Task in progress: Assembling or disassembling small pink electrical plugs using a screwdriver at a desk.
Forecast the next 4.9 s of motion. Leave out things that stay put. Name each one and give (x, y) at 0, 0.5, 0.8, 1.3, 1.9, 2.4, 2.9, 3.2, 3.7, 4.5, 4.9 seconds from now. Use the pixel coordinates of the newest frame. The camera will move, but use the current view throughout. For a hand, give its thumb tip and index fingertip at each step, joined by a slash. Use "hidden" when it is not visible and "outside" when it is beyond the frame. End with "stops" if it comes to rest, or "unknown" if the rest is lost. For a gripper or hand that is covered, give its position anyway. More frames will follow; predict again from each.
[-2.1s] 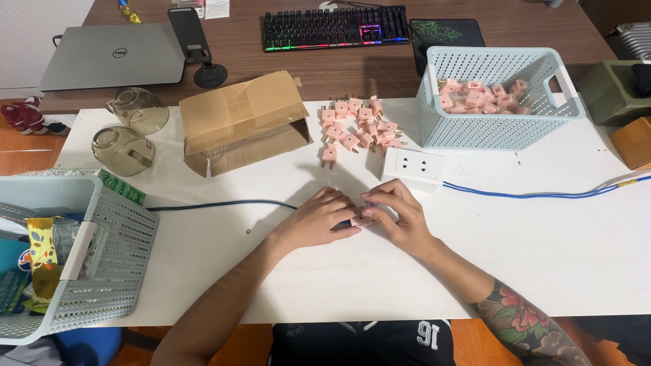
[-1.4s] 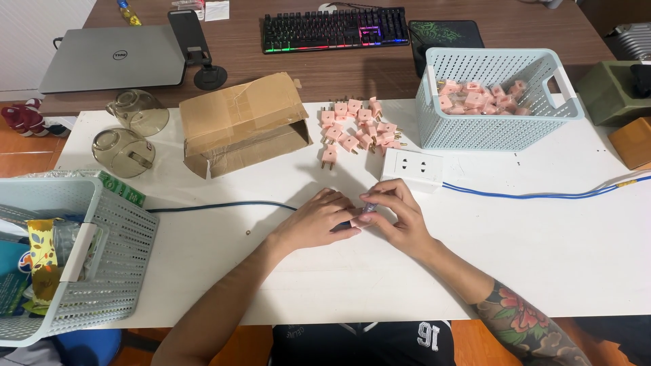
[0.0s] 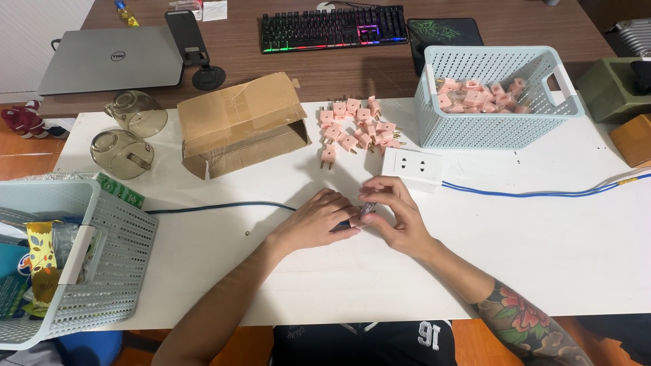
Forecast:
clear-handled screwdriver: (366, 208) (368, 207) (378, 202) (401, 195) (404, 190) (401, 211) (392, 224) stops
pink plug body with prongs: (359, 221) (361, 221) (362, 219) (363, 215) (356, 209) (342, 193) (339, 189) (340, 190) (340, 190) (335, 187) (327, 182)
pink plug cover: (359, 220) (361, 220) (362, 218) (363, 214) (356, 208) (341, 193) (339, 189) (339, 190) (339, 190) (334, 187) (326, 182)
left hand: (359, 231)/(354, 217) (359, 231)/(351, 221) (357, 230)/(350, 220) (357, 223)/(355, 215) (349, 206)/(360, 192) (333, 188)/(339, 182) (328, 182)/(335, 177) (328, 182)/(335, 177) (328, 183)/(335, 177) (322, 178)/(327, 175) (313, 173)/(319, 169)
right hand: (363, 215)/(361, 195) (369, 210)/(365, 194) (388, 200)/(380, 185) (413, 190)/(406, 175) (387, 183)/(395, 161) (387, 200)/(375, 201) (383, 223)/(364, 221) (382, 224)/(365, 221) (383, 222)/(364, 220) (385, 221)/(367, 220) (379, 228)/(361, 225)

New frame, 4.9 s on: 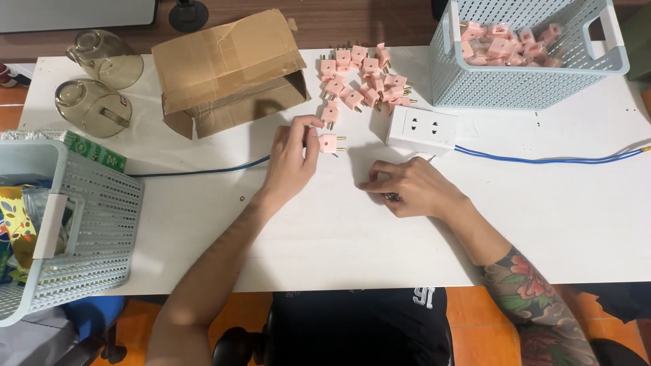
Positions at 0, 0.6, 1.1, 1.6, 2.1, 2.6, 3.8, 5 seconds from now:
clear-handled screwdriver: (400, 190) (407, 163) (436, 146) (393, 185) (389, 187) (404, 172) (404, 160) (398, 150)
pink plug body with prongs: (329, 143) (332, 152) (345, 165) (356, 179) (357, 185) (358, 185) stops
pink plug cover: (328, 143) (331, 151) (344, 165) (355, 178) (357, 184) (370, 169) (383, 166) (383, 166)
dark blue cable: (224, 170) (218, 174) (226, 177) (233, 182) (236, 183) stops
left hand: (312, 134)/(320, 129) (320, 143)/(329, 139) (335, 156)/(342, 152) (346, 167)/(352, 163) (354, 194)/(355, 168) (352, 198)/(352, 158) (362, 196)/(362, 182) (366, 194)/(369, 178)
right hand: (383, 193)/(363, 191) (383, 159)/(379, 147) (411, 145)/(410, 117) (357, 193)/(359, 168) (361, 199)/(360, 180) (370, 181)/(371, 163) (390, 168)/(380, 147) (390, 154)/(394, 134)

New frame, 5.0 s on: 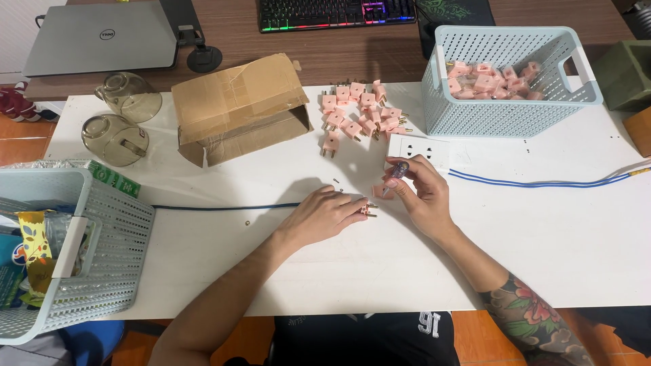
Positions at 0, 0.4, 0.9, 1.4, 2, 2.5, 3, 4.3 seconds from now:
left hand: (366, 218)/(369, 202) (365, 218)/(366, 201) (365, 218)/(367, 199) (365, 217)/(367, 201) (357, 208)/(361, 189) (318, 187)/(325, 166) (356, 219)/(356, 212) (362, 219)/(357, 219)

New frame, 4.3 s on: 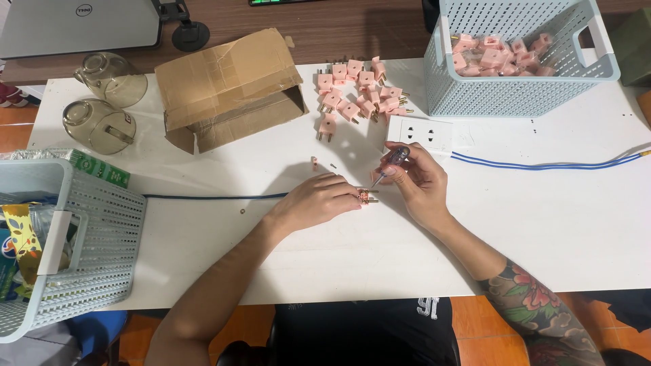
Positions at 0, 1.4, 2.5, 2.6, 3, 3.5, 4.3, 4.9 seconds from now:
clear-handled screwdriver: (390, 165) (389, 164) (384, 167) (384, 168) (379, 170) (377, 178) stops
right hand: (383, 169)/(385, 146) (381, 170)/(384, 146) (388, 168)/(384, 143) (387, 170)/(382, 145) (378, 173)/(376, 150) (372, 185)/(371, 164) (379, 176)/(373, 156) (382, 177)/(373, 163)

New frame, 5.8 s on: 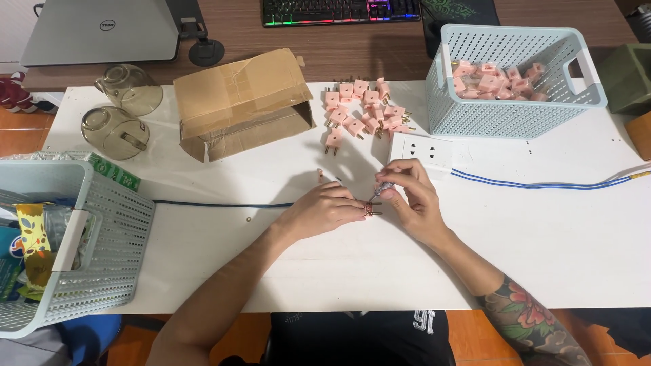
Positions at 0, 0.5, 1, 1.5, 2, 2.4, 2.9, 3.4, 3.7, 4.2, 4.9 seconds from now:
clear-handled screwdriver: (381, 189) (381, 188) (382, 188) (382, 187) (390, 180) (382, 191) (377, 197) (379, 197) (380, 194) (398, 189) (395, 203)
left hand: (365, 216)/(364, 214) (365, 216)/(365, 215) (365, 217)/(365, 215) (365, 218)/(364, 215) (363, 216)/(365, 216) (362, 214)/(364, 216) (362, 213)/(363, 216) (363, 216)/(362, 216) (364, 216)/(364, 216) (362, 217)/(362, 212) (359, 214)/(355, 205)
right hand: (386, 188)/(380, 173) (384, 188)/(380, 173) (382, 190)/(380, 174) (384, 188)/(381, 169) (393, 180)/(393, 153) (380, 193)/(380, 172) (375, 203)/(375, 183) (383, 196)/(375, 182) (380, 198)/(376, 179) (375, 186)/(372, 176) (365, 203)/(367, 198)

